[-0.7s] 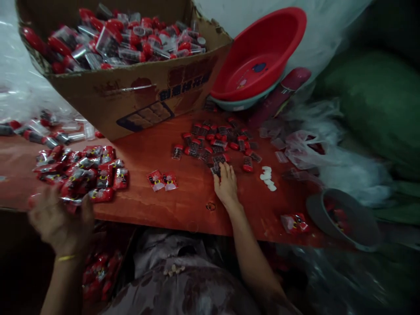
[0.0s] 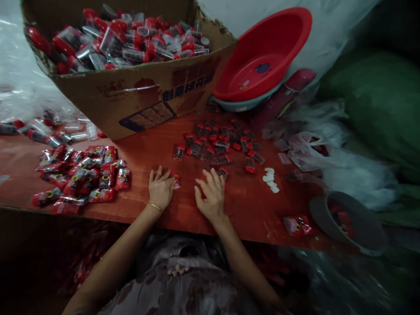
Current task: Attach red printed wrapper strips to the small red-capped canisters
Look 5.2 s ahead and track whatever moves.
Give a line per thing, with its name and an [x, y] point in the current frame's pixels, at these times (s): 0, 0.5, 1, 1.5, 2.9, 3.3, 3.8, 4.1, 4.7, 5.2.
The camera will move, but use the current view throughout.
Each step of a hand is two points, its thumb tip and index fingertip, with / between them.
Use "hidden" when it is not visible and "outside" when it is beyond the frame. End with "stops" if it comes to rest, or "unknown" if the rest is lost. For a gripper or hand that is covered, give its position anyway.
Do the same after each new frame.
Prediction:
red printed wrapper sleeve: [175, 182] [177, 180] [187, 177] [183, 181] [181, 179] [182, 177] [177, 175] [181, 174] [179, 181] [188, 175]
small red-capped canister: [222, 174] [221, 176] [221, 176] [221, 176] [195, 197] [197, 193] [194, 190] [192, 190] [195, 195] [197, 190]
left hand: [175, 180]/[177, 178] [177, 177]/[178, 172] [185, 176]/[181, 170] [189, 179]/[186, 179] [190, 183]/[187, 181] [188, 184]/[186, 187] [189, 184]/[190, 187] [193, 188]/[192, 194] [192, 183]/[193, 183] [200, 191]/[202, 193]
right hand: [199, 187]/[196, 181] [196, 189]/[192, 185] [190, 179]/[188, 186] [194, 182]/[188, 188] [201, 197]/[200, 201] [200, 196]/[196, 195] [194, 196]/[190, 193] [197, 194]/[190, 200] [193, 199]/[189, 196] [200, 194]/[195, 200]

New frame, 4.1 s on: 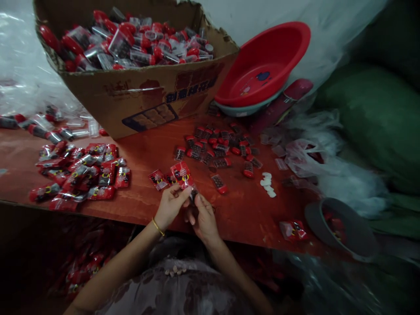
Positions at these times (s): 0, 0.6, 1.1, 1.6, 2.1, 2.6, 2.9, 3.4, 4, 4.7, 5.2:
red printed wrapper sleeve: [181, 174] [179, 181] [188, 175] [174, 178] [186, 198] [187, 197] [187, 197] [182, 185] [184, 188] stops
small red-capped canister: [191, 191] [194, 196] [196, 191] [204, 191] [212, 195] [209, 200] [201, 200] [201, 205] [200, 208] [195, 210] [194, 203]
left hand: [192, 188]/[191, 195] [192, 183]/[193, 184] [199, 191]/[200, 194] [178, 173]/[175, 173] [192, 195]/[188, 202] [188, 201]/[190, 198] [192, 202]/[194, 184] [184, 183]/[180, 188] [185, 185]/[183, 193] [185, 188]/[183, 193] [194, 192]/[190, 190]
right hand: [196, 194]/[189, 201] [192, 200]/[188, 196] [199, 195]/[194, 200] [207, 192]/[207, 196] [215, 191]/[215, 187] [203, 194]/[202, 191] [192, 197]/[194, 199] [201, 195]/[195, 194] [201, 203]/[194, 202] [193, 199]/[190, 201] [200, 191]/[195, 195]

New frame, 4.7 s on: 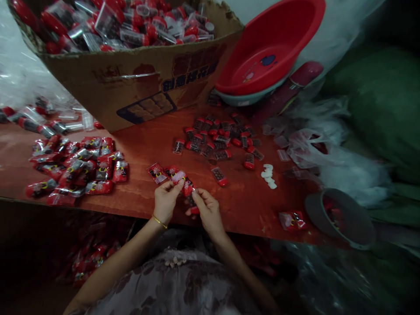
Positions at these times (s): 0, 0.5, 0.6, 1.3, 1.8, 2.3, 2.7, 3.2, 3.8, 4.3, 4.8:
red printed wrapper sleeve: [183, 182] [186, 182] [177, 175] [174, 187] [107, 194] hidden hidden hidden hidden hidden hidden
small red-capped canister: [195, 203] [194, 196] [186, 188] [181, 191] [110, 195] hidden hidden hidden hidden hidden hidden
red printed wrapper sleeve: [171, 171] [171, 171] [171, 171] [171, 171] [171, 171] [171, 171] [171, 171] [171, 171] [178, 174] [181, 171] [185, 181]
bunch of wrapped red canisters: [98, 173] [98, 173] [98, 173] [98, 173] [98, 173] [98, 173] [95, 171] [50, 209] hidden hidden hidden
left hand: [185, 181]/[183, 186] [194, 186]/[189, 184] [186, 178]/[182, 179] [186, 192]/[186, 194] [120, 195]/[116, 194] [84, 195]/[69, 192] [124, 158]/[118, 151] [77, 225]/[80, 213] [177, 177]/[178, 169] [179, 177]/[182, 170] [195, 184]/[191, 182]
right hand: [193, 192]/[190, 194] [200, 184]/[195, 188] [194, 187]/[190, 185] [188, 191]/[183, 186] [188, 192]/[184, 191] [186, 191]/[182, 191] [185, 193]/[181, 193] [186, 192]/[181, 192] [186, 192]/[181, 192] [187, 180]/[182, 180] [195, 182]/[193, 193]

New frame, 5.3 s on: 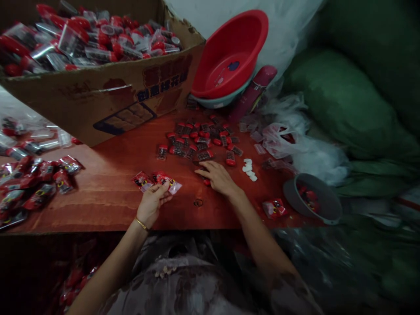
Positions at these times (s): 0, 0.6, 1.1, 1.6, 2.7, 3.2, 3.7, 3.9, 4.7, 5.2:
red printed wrapper sleeve: [169, 184] [167, 187] [171, 190] [169, 189] [164, 183] [164, 187] [125, 204] [59, 225] hidden hidden
small red-capped canister: [207, 179] [201, 176] [187, 205] [185, 202] [179, 196] [170, 192] [128, 204] [62, 222] hidden hidden
small red-capped canister: hidden hidden hidden hidden hidden hidden hidden [204, 156] [195, 179] [193, 183]
left hand: [171, 183]/[166, 189] [168, 184]/[168, 190] [171, 190]/[172, 192] [177, 195]/[175, 191] [174, 190]/[181, 188] [174, 192]/[183, 190] [135, 197]/[146, 196] [66, 212]/[87, 204] [164, 187]/[168, 184] [167, 180]/[170, 175]
right hand: [209, 177]/[196, 172] [201, 180]/[198, 176] [187, 204]/[186, 207] [186, 199]/[182, 201] [178, 198]/[174, 197] [178, 196]/[177, 200] unknown

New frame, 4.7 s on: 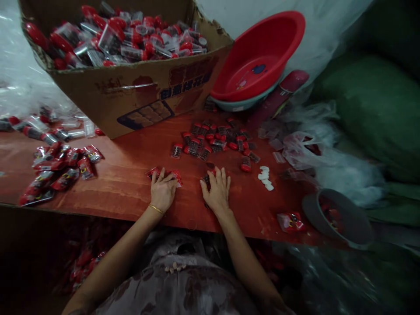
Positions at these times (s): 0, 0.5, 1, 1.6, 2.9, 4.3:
red printed wrapper sleeve: [175, 179] [181, 175] [189, 180] [186, 174] [188, 179] [176, 177]
small red-capped canister: [209, 179] [207, 183] [213, 177] [211, 177] [201, 200] [194, 192]
left hand: [177, 184]/[181, 181] [181, 178]/[183, 172] [195, 182]/[193, 180] [190, 175]/[184, 179] [192, 180]/[188, 182] [186, 182]/[183, 180]
right hand: [202, 181]/[207, 172] [200, 183]/[200, 175] [198, 179]/[194, 188] [207, 178]/[216, 173] [207, 196]/[201, 199] [197, 200]/[189, 192]

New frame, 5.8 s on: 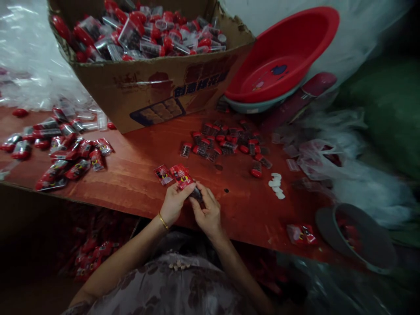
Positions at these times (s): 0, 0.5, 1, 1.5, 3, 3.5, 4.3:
red printed wrapper sleeve: [182, 177] [182, 170] [186, 169] [184, 171] [193, 192] [179, 182] [180, 183]
small red-capped canister: [194, 192] [193, 187] [196, 187] [196, 188] [206, 188] [197, 194] [203, 198]
left hand: [194, 184]/[195, 182] [189, 177]/[192, 177] [189, 182]/[194, 183] [190, 176]/[195, 177] [192, 196]/[198, 177] [181, 177]/[180, 179] [182, 179]/[181, 183]
right hand: [193, 197]/[195, 181] [190, 192]/[191, 182] [193, 193]/[195, 184] [192, 194]/[193, 184] [197, 191]/[201, 185] [194, 181]/[193, 185] [200, 194]/[198, 190]

